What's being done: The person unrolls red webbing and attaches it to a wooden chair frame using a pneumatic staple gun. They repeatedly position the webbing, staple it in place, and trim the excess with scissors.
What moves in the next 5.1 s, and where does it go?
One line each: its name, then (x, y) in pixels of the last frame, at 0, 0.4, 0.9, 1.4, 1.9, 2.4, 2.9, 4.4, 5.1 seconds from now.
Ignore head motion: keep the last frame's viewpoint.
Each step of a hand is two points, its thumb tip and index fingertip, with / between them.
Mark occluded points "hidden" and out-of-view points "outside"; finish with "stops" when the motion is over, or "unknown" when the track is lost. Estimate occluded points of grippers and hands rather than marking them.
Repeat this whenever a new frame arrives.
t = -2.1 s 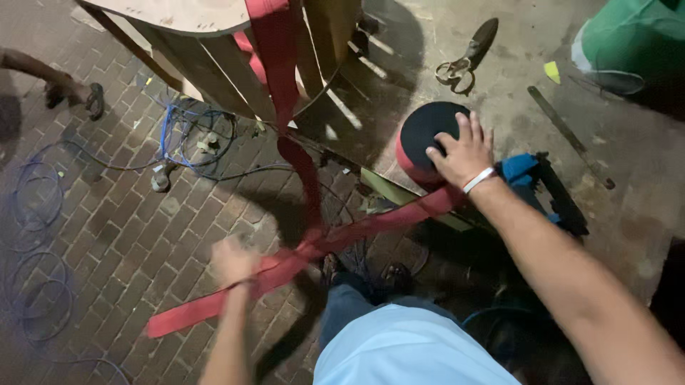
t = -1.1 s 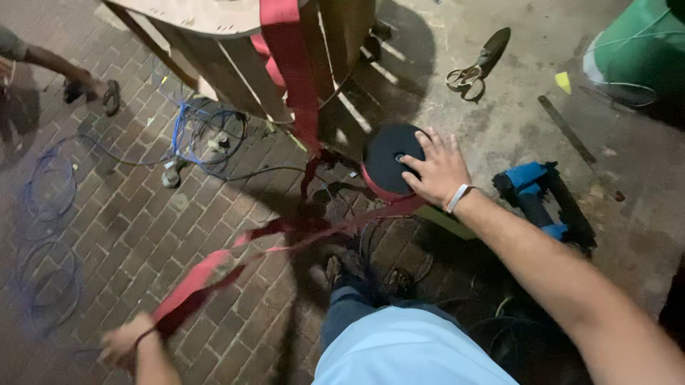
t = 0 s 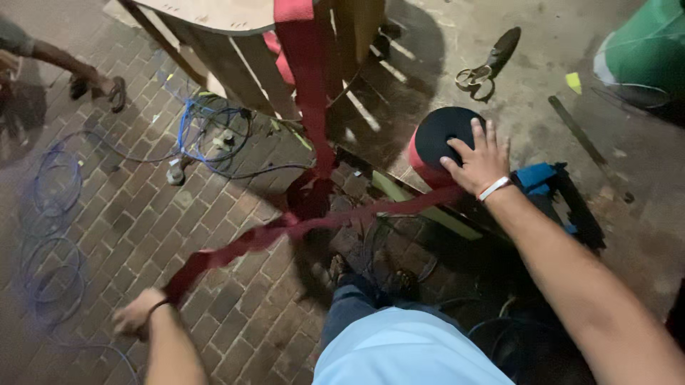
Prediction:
roll of red webbing with black sides: (447, 142) (458, 150) (451, 144) (427, 158) (430, 157) (445, 152) (441, 149) (414, 135) (458, 144)
red webbing strap: (273, 230) (307, 245) (351, 221) (315, 250) (333, 239) (321, 236) (273, 218) (301, 227) (263, 239)
left hand: (144, 279)/(128, 289) (469, 223)/(453, 203) (336, 224)/(338, 207) (405, 224)/(396, 212) (462, 215)/(423, 203) (436, 205)/(428, 204) (216, 199)/(190, 197) (427, 197)/(419, 185) (177, 247)/(155, 244)
right hand: (444, 160)/(451, 141) (459, 170)/(458, 152) (459, 151)/(459, 144) (431, 171)/(429, 159) (441, 167)/(434, 157) (455, 159)/(455, 153) (444, 163)/(444, 149) (414, 165)/(419, 134) (438, 174)/(455, 130)

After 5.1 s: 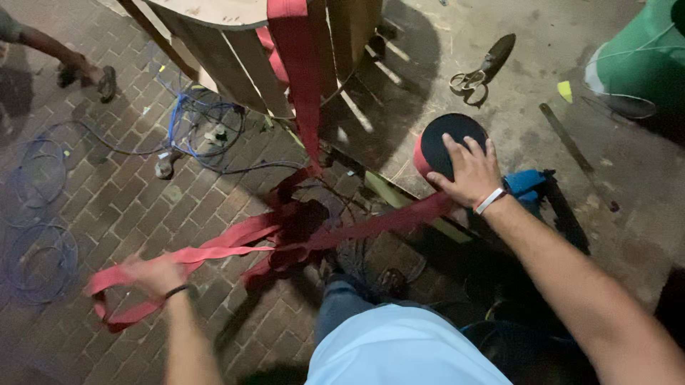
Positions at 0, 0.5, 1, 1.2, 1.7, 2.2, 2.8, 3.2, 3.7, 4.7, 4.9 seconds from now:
roll of red webbing with black sides: (449, 148) (454, 145) (394, 143) (364, 112) (355, 112) (375, 166) (170, 331) hidden hidden hidden hidden
red webbing strap: (252, 237) (290, 227) (229, 240) (268, 228) (260, 221) (260, 221) (222, 254) (233, 243) (233, 243) (310, 36) (316, 28)
left hand: (163, 244)/(140, 240) (467, 201)/(457, 188) (169, 243)/(147, 250) (257, 213)/(247, 206) (369, 102)/(316, 109) (375, 175)/(353, 155) (160, 336)/(154, 288) (198, 261)/(200, 241) (256, 71)/(242, 3) outside outside
right hand: (430, 177)/(447, 134) (446, 169)/(460, 140) (412, 176)/(417, 139) (400, 180)/(400, 148) (394, 205)/(394, 194) (374, 182)/(404, 153) (273, 275)/(269, 243) (297, 219)/(305, 203) (322, 54)/(349, 19) outside outside

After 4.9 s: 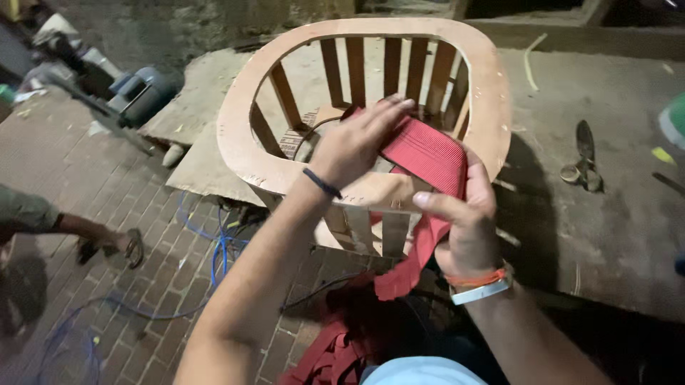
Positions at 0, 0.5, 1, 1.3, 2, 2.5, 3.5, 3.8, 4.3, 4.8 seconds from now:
red webbing strap: (428, 166) (354, 199) (348, 184) (336, 199) (344, 183) (343, 185) (387, 203) (387, 212) (393, 227) (407, 230)
left hand: (385, 131)/(405, 100) (355, 155)/(360, 138) (233, 360)/(274, 338) (296, 308)/(296, 249) (248, 342)/(249, 315) (213, 332)/(215, 301) (353, 190)/(363, 159) (370, 187)/(363, 156) (375, 235)/(388, 222) (405, 230)/(417, 195)
right hand: (426, 195)/(440, 142) (398, 210)/(371, 215) (477, 40)/(442, 43) (366, 145)/(342, 133) (466, 40)/(442, 48) (491, 47)/(485, 35) (400, 260)/(381, 243) (398, 283)/(408, 273) (416, 216)/(414, 197) (434, 211)/(436, 202)

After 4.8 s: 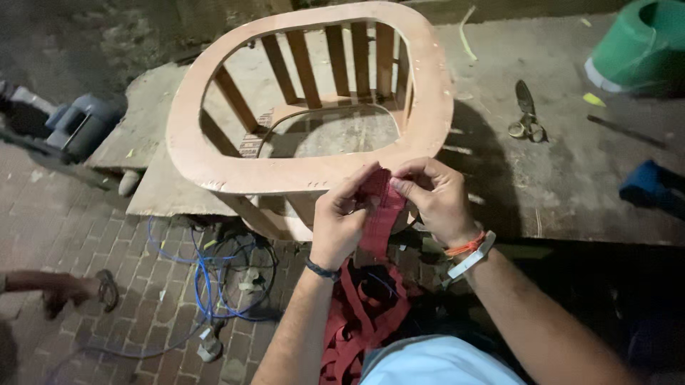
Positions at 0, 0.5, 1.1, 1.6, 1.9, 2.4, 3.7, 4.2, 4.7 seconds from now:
red webbing strap: (380, 211) (437, 207) (360, 165) (363, 119) (393, 143) (405, 128) (407, 123) (409, 133) (399, 114)
blue pneumatic staple gun: (654, 190) (654, 190) (659, 201) (561, 129) outside outside outside outside (503, 88)
left hand: (372, 204)/(377, 169) (431, 189)/(438, 178) (336, 142)/(314, 126) outside (378, 2)/outside (382, 13)/(377, 13) (387, 35)/(364, 32) (398, 54)/(395, 66) (395, 95)/(404, 104)
right hand: (396, 181)/(396, 172) (449, 187)/(442, 179) (643, 227)/(682, 188) (537, 145)/(546, 147) (441, 22)/(450, 26) outside/(414, 1) (389, 7)/(394, 10) (374, 12)/(379, 15) (486, 103)/(505, 102)

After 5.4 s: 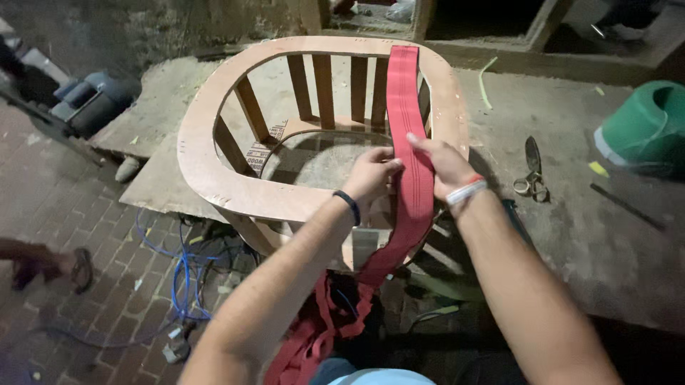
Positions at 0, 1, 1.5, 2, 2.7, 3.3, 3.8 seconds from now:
red webbing strap: (413, 171) (407, 182) (403, 186) (409, 178) (410, 170) (401, 173) (401, 177)
oval slatted wooden chair frame: (321, 148) (322, 148) (322, 146) (320, 146) (320, 146) (321, 141) (296, 159)
left hand: (397, 161)/(399, 153) (372, 176)/(372, 177) (403, 177)/(375, 191) (426, 140)/(434, 151) (418, 138)/(425, 147) (407, 141)/(409, 150) (404, 169)/(410, 176)
right hand: (408, 138)/(400, 143) (393, 156)/(404, 164) (401, 199)/(396, 208) (403, 207)/(400, 225) (417, 218)/(421, 245) (411, 195)/(420, 200) (397, 174)/(402, 172)

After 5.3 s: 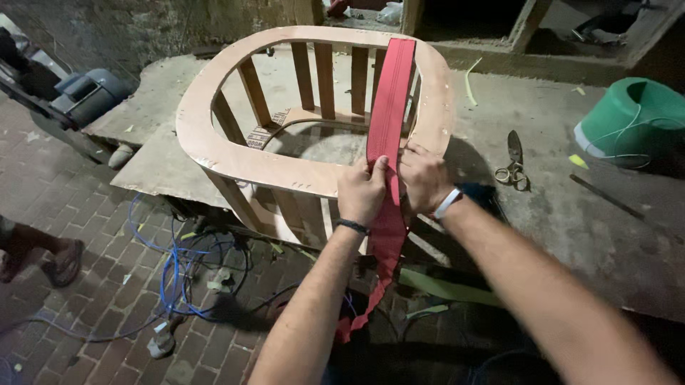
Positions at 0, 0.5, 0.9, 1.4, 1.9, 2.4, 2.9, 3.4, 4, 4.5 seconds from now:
red webbing strap: (385, 155) (375, 175) (377, 181) (382, 181) (375, 175) (388, 174) (398, 175) (396, 147) (377, 169) (366, 161)
blue pneumatic staple gun: (482, 200) (482, 200) (482, 200) (482, 200) (477, 202) (497, 212) (428, 204) (401, 196) (521, 228) (528, 250)
left hand: (384, 157)/(378, 165) (366, 210)/(371, 213) (367, 230)/(369, 233) (373, 225)/(375, 227) (362, 232)/(364, 233) (374, 234)/(377, 238) (390, 229)/(391, 228) (393, 226)/(394, 232) (375, 219)/(379, 217) (336, 215)/(335, 211)
right hand: (391, 187)/(393, 163) (385, 198)/(390, 157) (387, 204)/(393, 159) (460, 229)/(471, 191) (469, 218)/(472, 202) (481, 234)/(487, 234) (421, 219)/(424, 219) (390, 217)/(403, 225) (497, 236)/(509, 236) (509, 204)/(509, 197)

